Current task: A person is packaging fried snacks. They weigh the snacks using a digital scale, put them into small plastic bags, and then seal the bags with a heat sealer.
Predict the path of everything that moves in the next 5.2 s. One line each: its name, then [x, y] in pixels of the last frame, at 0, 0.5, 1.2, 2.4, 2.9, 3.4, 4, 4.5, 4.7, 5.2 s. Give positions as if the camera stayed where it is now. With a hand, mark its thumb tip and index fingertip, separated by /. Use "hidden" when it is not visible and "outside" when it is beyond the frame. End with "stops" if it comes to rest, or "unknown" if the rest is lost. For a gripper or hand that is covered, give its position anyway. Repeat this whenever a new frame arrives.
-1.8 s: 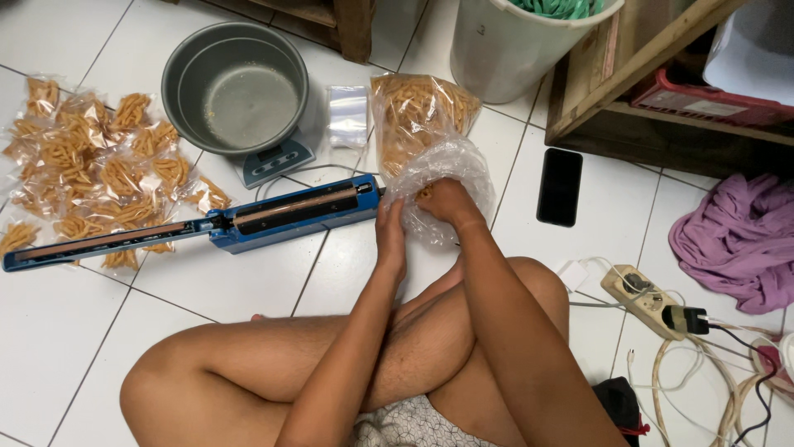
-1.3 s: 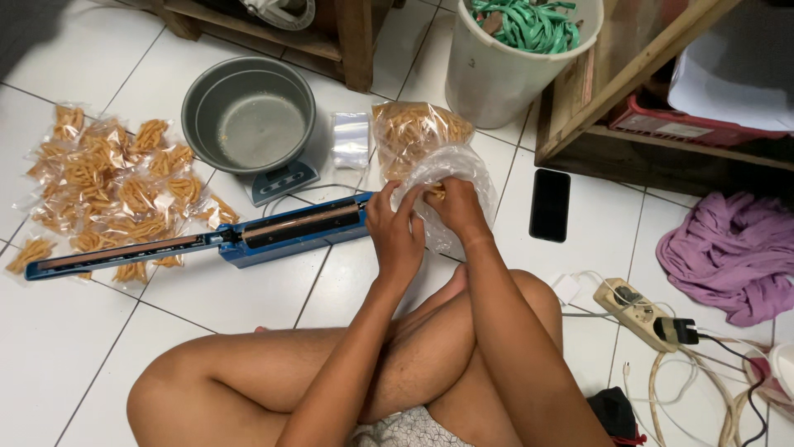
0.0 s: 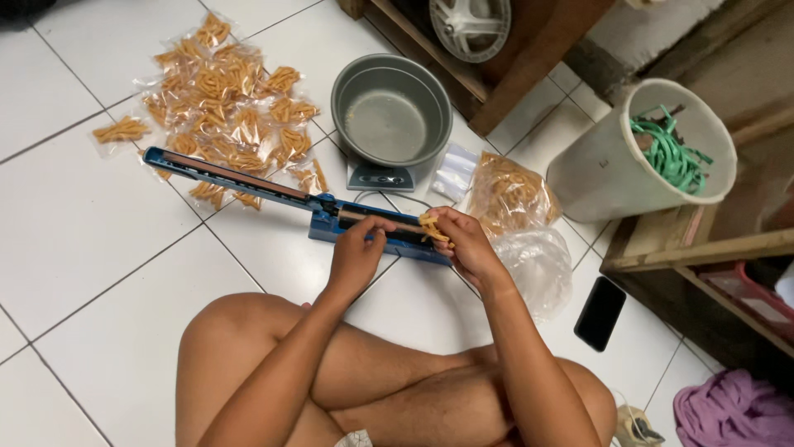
handful of fried snack sticks: [432, 228] [377, 143] [382, 147] stops
left hand: [383, 231]/[396, 227] [378, 176]/[372, 155] [391, 192]/[390, 178] [438, 269]/[447, 264] [440, 272]/[449, 267] [442, 275]/[451, 269] [440, 276]/[450, 271] stops
right hand: [437, 219]/[428, 215] [373, 140]/[374, 138] [397, 117]/[393, 122] [494, 261]/[493, 258] [483, 271]/[481, 270] [501, 265]/[504, 268] [486, 270]/[485, 272] [478, 272]/[479, 275] [479, 270]/[482, 273] [487, 271]/[488, 272]

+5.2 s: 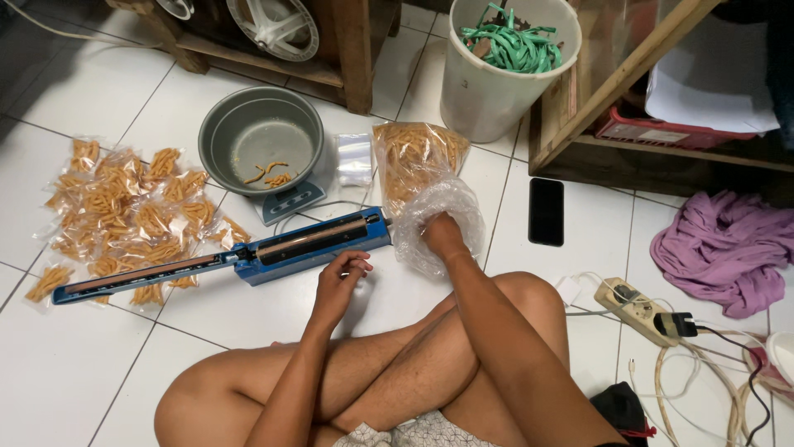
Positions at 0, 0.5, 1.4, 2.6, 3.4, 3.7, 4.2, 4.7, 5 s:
small clear plastic bag: hidden hidden hidden hidden hidden hidden [343, 196] [332, 233] [351, 263]
left hand: [360, 268]/[368, 258] [358, 270]/[366, 260] [301, 249]/[310, 237] [276, 212]/[279, 201] [287, 216]/[291, 204] [287, 215]/[291, 205] [316, 218]/[328, 213] [335, 231]/[349, 226] [352, 263]/[364, 259]
right hand: [423, 232]/[427, 232] [418, 231]/[424, 234] [408, 216]/[405, 207] [265, 165]/[254, 160] [351, 193]/[343, 177] [352, 184]/[353, 185] [344, 183]/[348, 180] [341, 236]/[348, 209] [351, 255]/[345, 246]

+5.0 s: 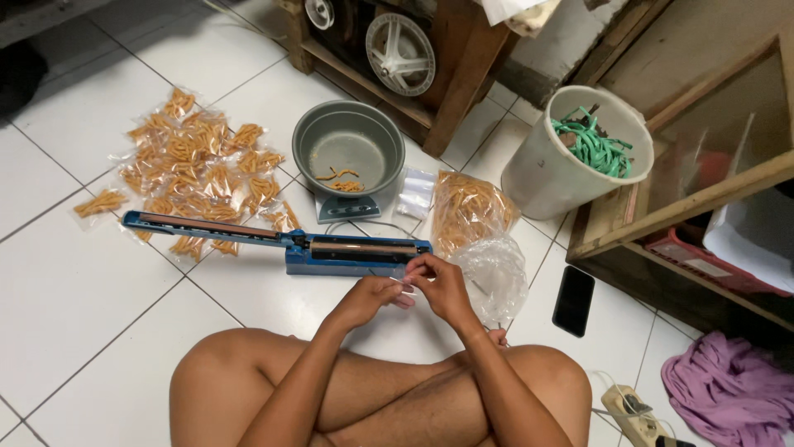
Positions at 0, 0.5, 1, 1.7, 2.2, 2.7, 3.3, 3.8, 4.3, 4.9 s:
small clear plastic bag: [402, 287] [399, 289] [399, 288] [396, 296] [394, 294] [394, 291] [380, 276] [383, 286] [386, 299] [377, 255]
left hand: [403, 287]/[412, 287] [396, 280]/[407, 279] [402, 280]/[408, 280] [388, 316]/[400, 294] [401, 278]/[411, 275] [408, 308]/[397, 295] [358, 268]/[359, 264] [399, 304]/[392, 270] [399, 320]/[392, 308] [399, 275]/[395, 264]
right hand: [404, 279]/[404, 269] [409, 274]/[405, 273] [410, 282]/[406, 273] [419, 270]/[408, 282] [400, 280]/[396, 300] [392, 275]/[386, 289] [400, 266]/[390, 266] [387, 278]/[384, 278] [381, 291]/[371, 295] [376, 256]/[374, 251]

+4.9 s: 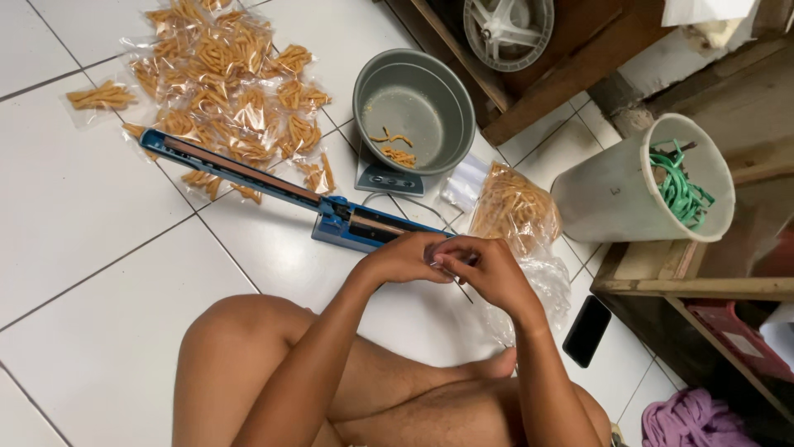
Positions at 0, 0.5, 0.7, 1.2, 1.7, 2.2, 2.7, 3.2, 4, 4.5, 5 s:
small clear plastic bag: [435, 256] [395, 179] [393, 177] [397, 182] [399, 183] [402, 184] [403, 183] [401, 182] [393, 175] stops
left hand: [454, 284]/[448, 268] [415, 189]/[408, 183] [413, 187]/[406, 180] [416, 194]/[411, 184] [417, 197]/[413, 184] [417, 200]/[413, 185] [421, 197]/[417, 179] [420, 201]/[414, 177] [412, 189]/[403, 167] stops
right hand: [438, 260]/[435, 252] [411, 137]/[408, 116] [405, 164]/[396, 138] [409, 148]/[405, 138] [421, 138]/[419, 128] [417, 164]/[412, 149] [411, 157]/[405, 144] [408, 172]/[407, 170] [390, 140]/[395, 138] [428, 131]/[419, 124] [412, 131]/[413, 128]

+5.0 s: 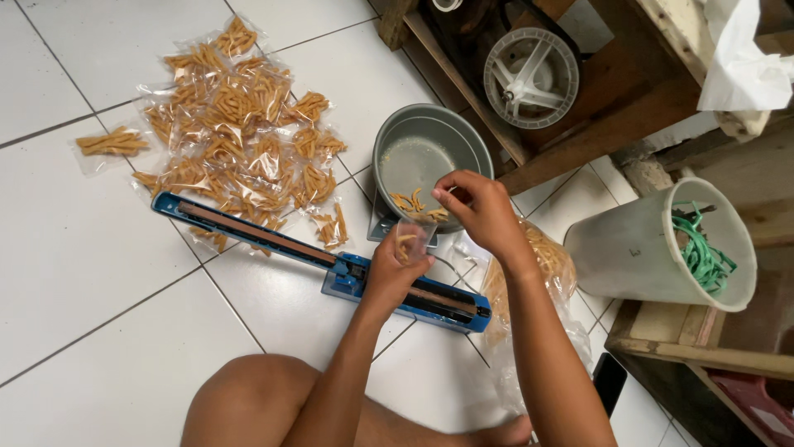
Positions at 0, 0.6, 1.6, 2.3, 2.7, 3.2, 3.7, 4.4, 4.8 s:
small clear plastic bag: [411, 242] [411, 244] [416, 242] [424, 249] [426, 249] [430, 250] [431, 258] [413, 222] [413, 222]
left hand: [431, 257]/[422, 233] [433, 256]/[425, 233] [437, 259]/[427, 231] [438, 265]/[433, 232] [446, 270]/[438, 234] [451, 276]/[447, 238] [454, 284]/[452, 246] [422, 237]/[419, 219] [430, 239]/[420, 221]
right hand: [434, 198]/[435, 194] [401, 212]/[404, 197] [434, 220]/[439, 204] [448, 227]/[447, 221] [443, 231]/[442, 225] [433, 231]/[437, 222] [440, 258]/[436, 249] [446, 202]/[438, 184] [412, 202]/[408, 199]

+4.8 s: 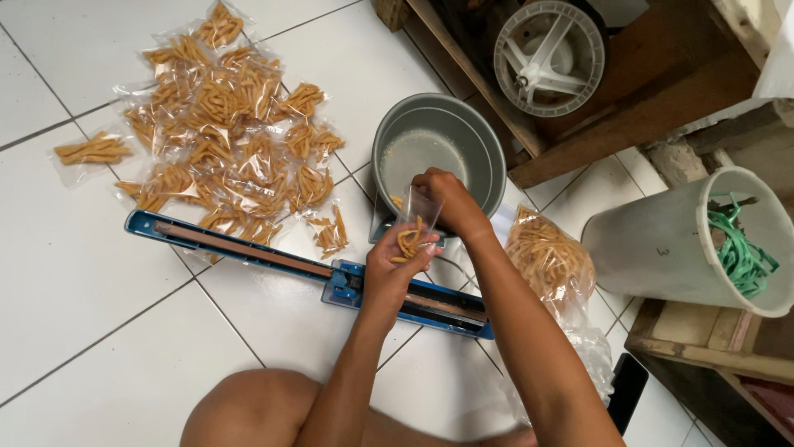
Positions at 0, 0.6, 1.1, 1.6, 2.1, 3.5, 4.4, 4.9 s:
small clear plastic bag: [416, 226] [425, 241] [406, 230] [414, 228] [418, 237] [425, 243] [431, 251] [481, 352]
left hand: [435, 246]/[423, 224] [446, 260]/[438, 235] [422, 247]/[411, 231] [435, 245]/[424, 230] [435, 255]/[421, 237] [451, 259]/[437, 235] [459, 267]/[450, 238] [495, 392]/[504, 332]
right hand: [416, 200]/[412, 197] [472, 205]/[473, 191] [444, 209]/[437, 191] [408, 210]/[403, 208] [439, 196]/[439, 188] [458, 225]/[459, 219] [452, 245]/[450, 213] [516, 350]/[513, 342]

